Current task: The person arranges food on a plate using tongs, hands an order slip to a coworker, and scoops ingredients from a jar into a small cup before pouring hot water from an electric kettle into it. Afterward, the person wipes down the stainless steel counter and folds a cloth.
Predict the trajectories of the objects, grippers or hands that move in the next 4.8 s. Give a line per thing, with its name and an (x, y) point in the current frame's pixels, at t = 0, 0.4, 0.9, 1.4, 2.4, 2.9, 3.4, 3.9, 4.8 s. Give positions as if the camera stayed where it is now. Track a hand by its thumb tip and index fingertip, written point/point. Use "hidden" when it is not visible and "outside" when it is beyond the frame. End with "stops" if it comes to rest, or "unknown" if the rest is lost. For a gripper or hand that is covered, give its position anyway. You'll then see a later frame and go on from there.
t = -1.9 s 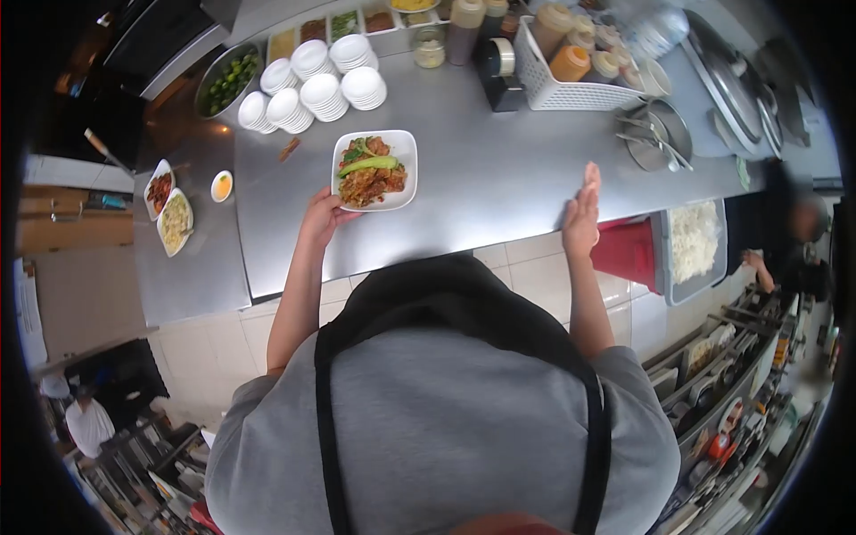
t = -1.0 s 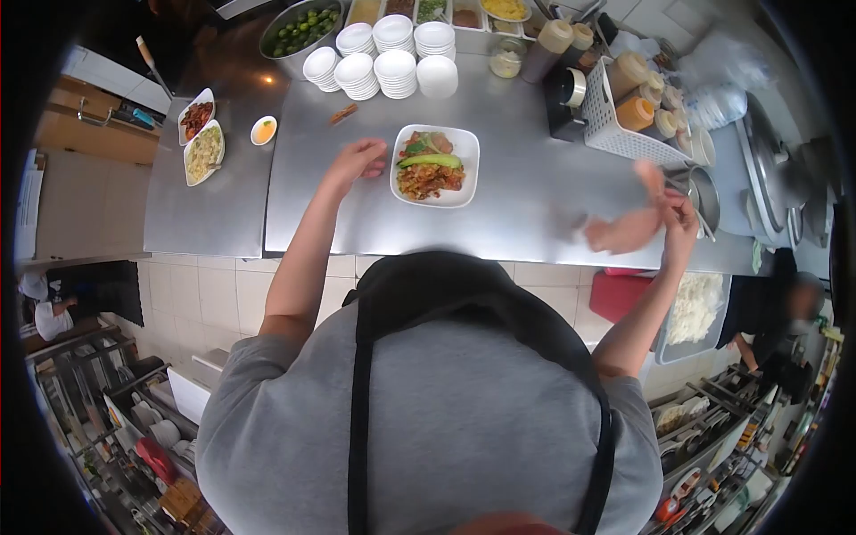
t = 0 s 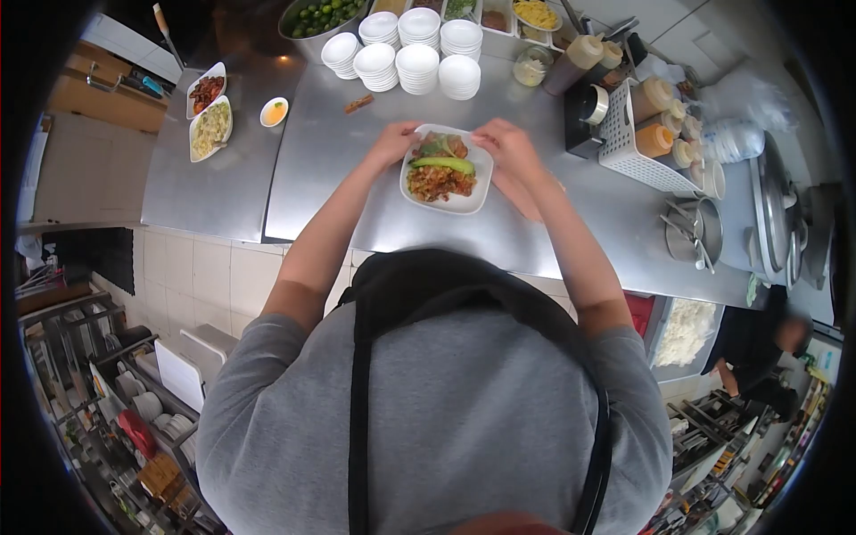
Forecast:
pink cloth: (516, 191) (529, 187) (521, 192) (541, 185) (524, 214) (537, 229) (591, 277) (576, 212) (551, 248)
left hand: (420, 131)/(428, 123) (420, 133)/(428, 124) (421, 134)/(428, 125) (420, 134)/(427, 124) (404, 152)/(410, 145) (401, 163)/(402, 153) (403, 124)/(403, 122) (425, 119)/(433, 110) (411, 172)/(425, 157)
right hand: (485, 137)/(481, 132) (485, 150)/(479, 143) (489, 149)/(487, 143) (492, 155)/(485, 148) (528, 193)/(516, 194) (495, 213)/(493, 185) (630, 262)/(621, 259) (573, 190)/(597, 182) (585, 230)/(569, 220)

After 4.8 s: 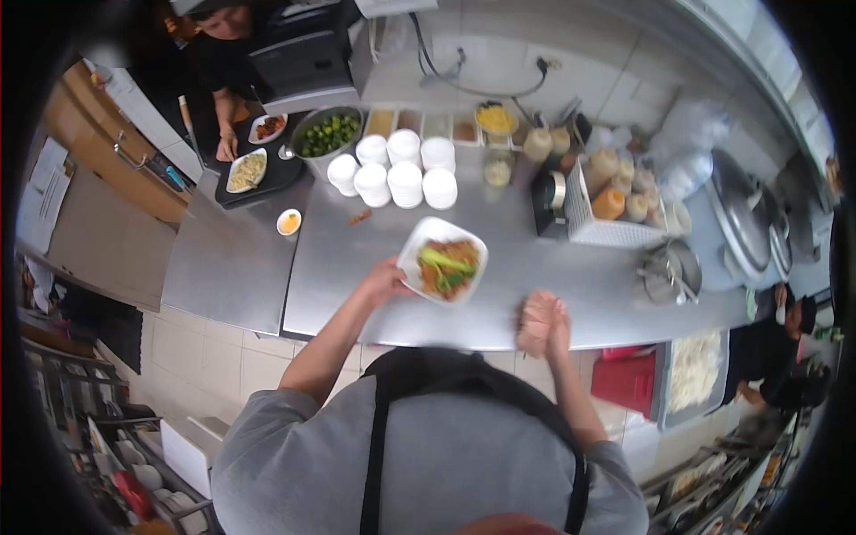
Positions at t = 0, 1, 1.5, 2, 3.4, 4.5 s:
white square plate of noodles and greens: (443, 262) (367, 287) (269, 277) (232, 258) stops
pink cloth: (536, 324) (512, 273) (510, 262) (510, 262) (510, 262) (517, 252)
left hand: (407, 272)/(417, 260) (347, 314)/(346, 296) (257, 304)/(258, 289) (212, 275)/(206, 271) (205, 242)/(206, 242) outside
right hand: (559, 298)/(545, 293) (488, 236)/(491, 224) (368, 259)/(368, 247) (388, 264)/(389, 251) (394, 266)/(396, 253) (505, 281)/(509, 263)

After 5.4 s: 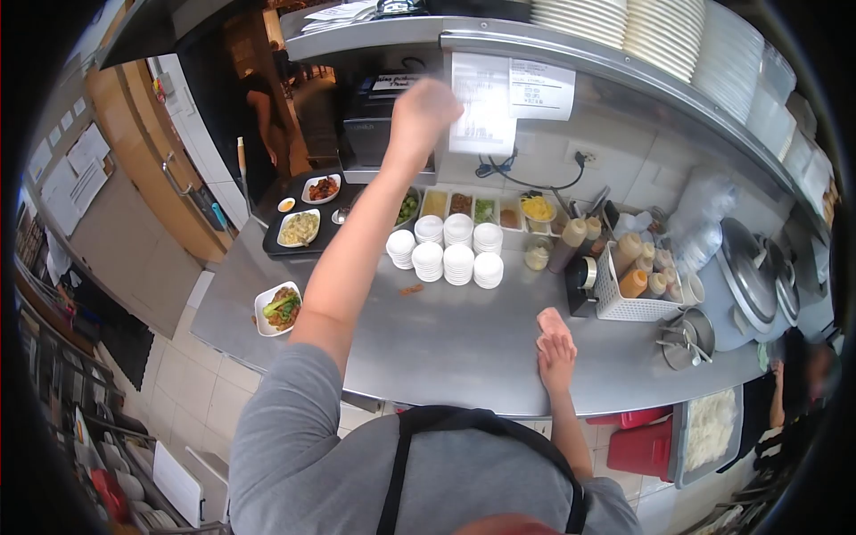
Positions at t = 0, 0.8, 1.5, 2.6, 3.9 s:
pink cloth: (554, 326) (553, 325) (554, 326) (464, 333) (511, 325)
white paper order slip: (481, 104) outside hidden hidden hidden
wooden clothespin: (411, 289) (411, 289) (411, 289) (411, 289) (370, 327)
left hand: (454, 105)/(449, 100) outside (517, 110)/(515, 103) (409, 243)/(408, 235) (371, 331)/(366, 327)
right hand: (542, 352)/(547, 337) (545, 351)/(550, 337) (545, 352)/(550, 337) (455, 353)/(463, 338) (505, 338)/(506, 326)

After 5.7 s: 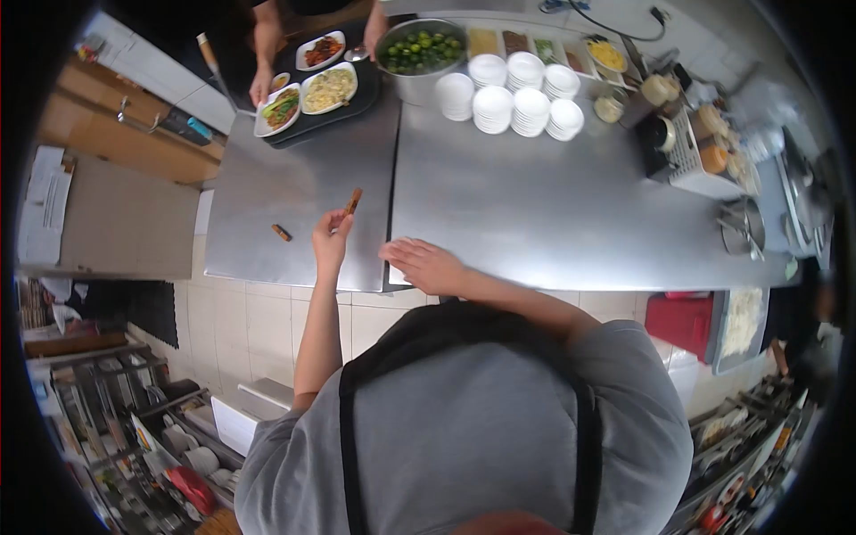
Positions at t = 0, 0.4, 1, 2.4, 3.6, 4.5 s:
pink cloth: (397, 257) (663, 289) (612, 195) (354, 195) (398, 139) (562, 197)
wooden clothespin: (352, 203) (270, 217) (313, 148) (287, 261) (296, 220) (559, 346)
wooden clothespin: (282, 233) (282, 233) (324, 151) (300, 260) (311, 213) (546, 300)
left hand: (349, 213)/(344, 208) (276, 220)/(272, 223) (317, 152)/(314, 155) (301, 272)/(296, 271) (313, 232)/(312, 230) (515, 308)/(527, 293)
right hand: (407, 258)/(390, 245) (658, 283)/(664, 276) (597, 196)/(611, 185) (342, 196)/(330, 194) (378, 149)/(378, 138) (539, 230)/(534, 212)

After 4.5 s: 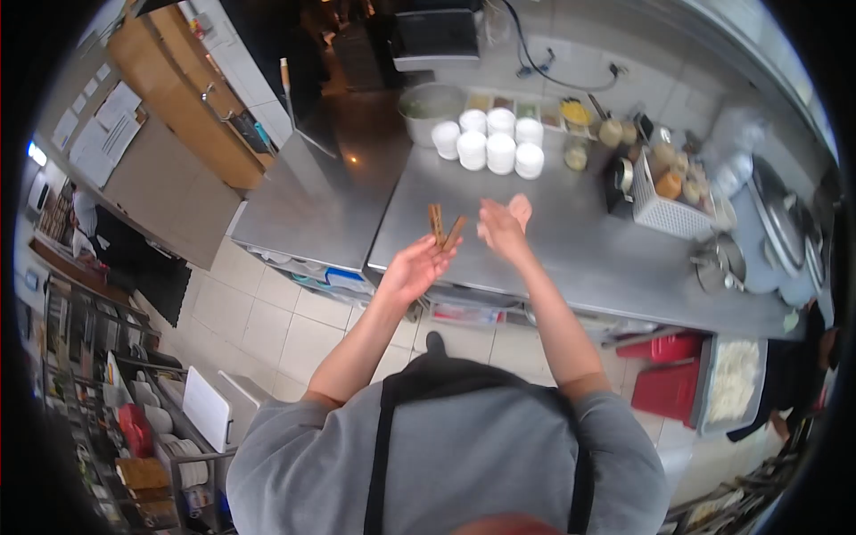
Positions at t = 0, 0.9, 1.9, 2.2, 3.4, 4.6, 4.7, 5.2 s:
wooden clothespin: (436, 222) (516, 308) (493, 285) (491, 283) hidden (507, 303) (511, 299) (510, 323)
wooden clothespin: (455, 231) (553, 331) (596, 314) (598, 320) hidden hidden hidden hidden
left hand: (430, 234)/(444, 230) (507, 319)/(513, 320) (486, 295)/(490, 297) (485, 293)/(489, 295) unknown
right hand: (475, 211)/(477, 204) (555, 339)/(551, 333) (582, 322)/(592, 312) (589, 326)/(601, 317) (577, 321)/(594, 308) (613, 309)/(613, 309) (607, 313)/(609, 310) (522, 326)/(509, 322)

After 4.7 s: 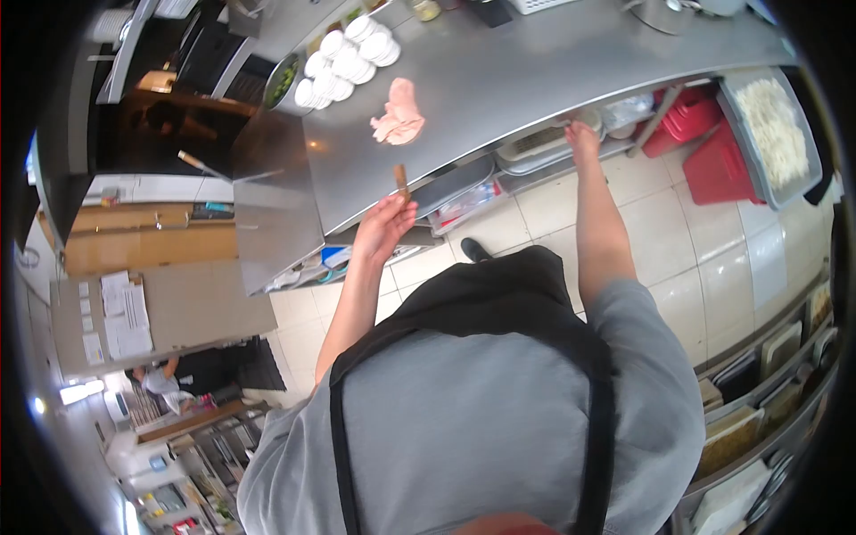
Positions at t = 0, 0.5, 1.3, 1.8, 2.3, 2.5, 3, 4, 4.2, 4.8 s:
wooden clothespin: (401, 181) (433, 199) (583, 131) hidden hidden hidden hidden hidden hidden hidden
small clear plastic cup: (584, 120) (584, 120) (584, 120) (609, 120) (626, 121) (626, 114) (621, 129) hidden hidden hidden
left hand: (397, 195)/(402, 193) (436, 208)/(439, 209) (394, 282)/(390, 282) (402, 274)/(398, 270) (401, 276)/(397, 272) (401, 278)/(397, 274) (406, 280)/(401, 275) (393, 252)/(394, 253) (377, 204)/(382, 207) (362, 116)/(362, 113)
right hand: (569, 118)/(571, 114) (438, 195)/(432, 199) (587, 137)/(593, 125) (609, 138)/(601, 116) (613, 120)/(614, 121) (612, 108)/(613, 107) (608, 130)/(609, 125) (629, 127)/(625, 126) (638, 159)/(632, 160) (521, 119)/(518, 113)

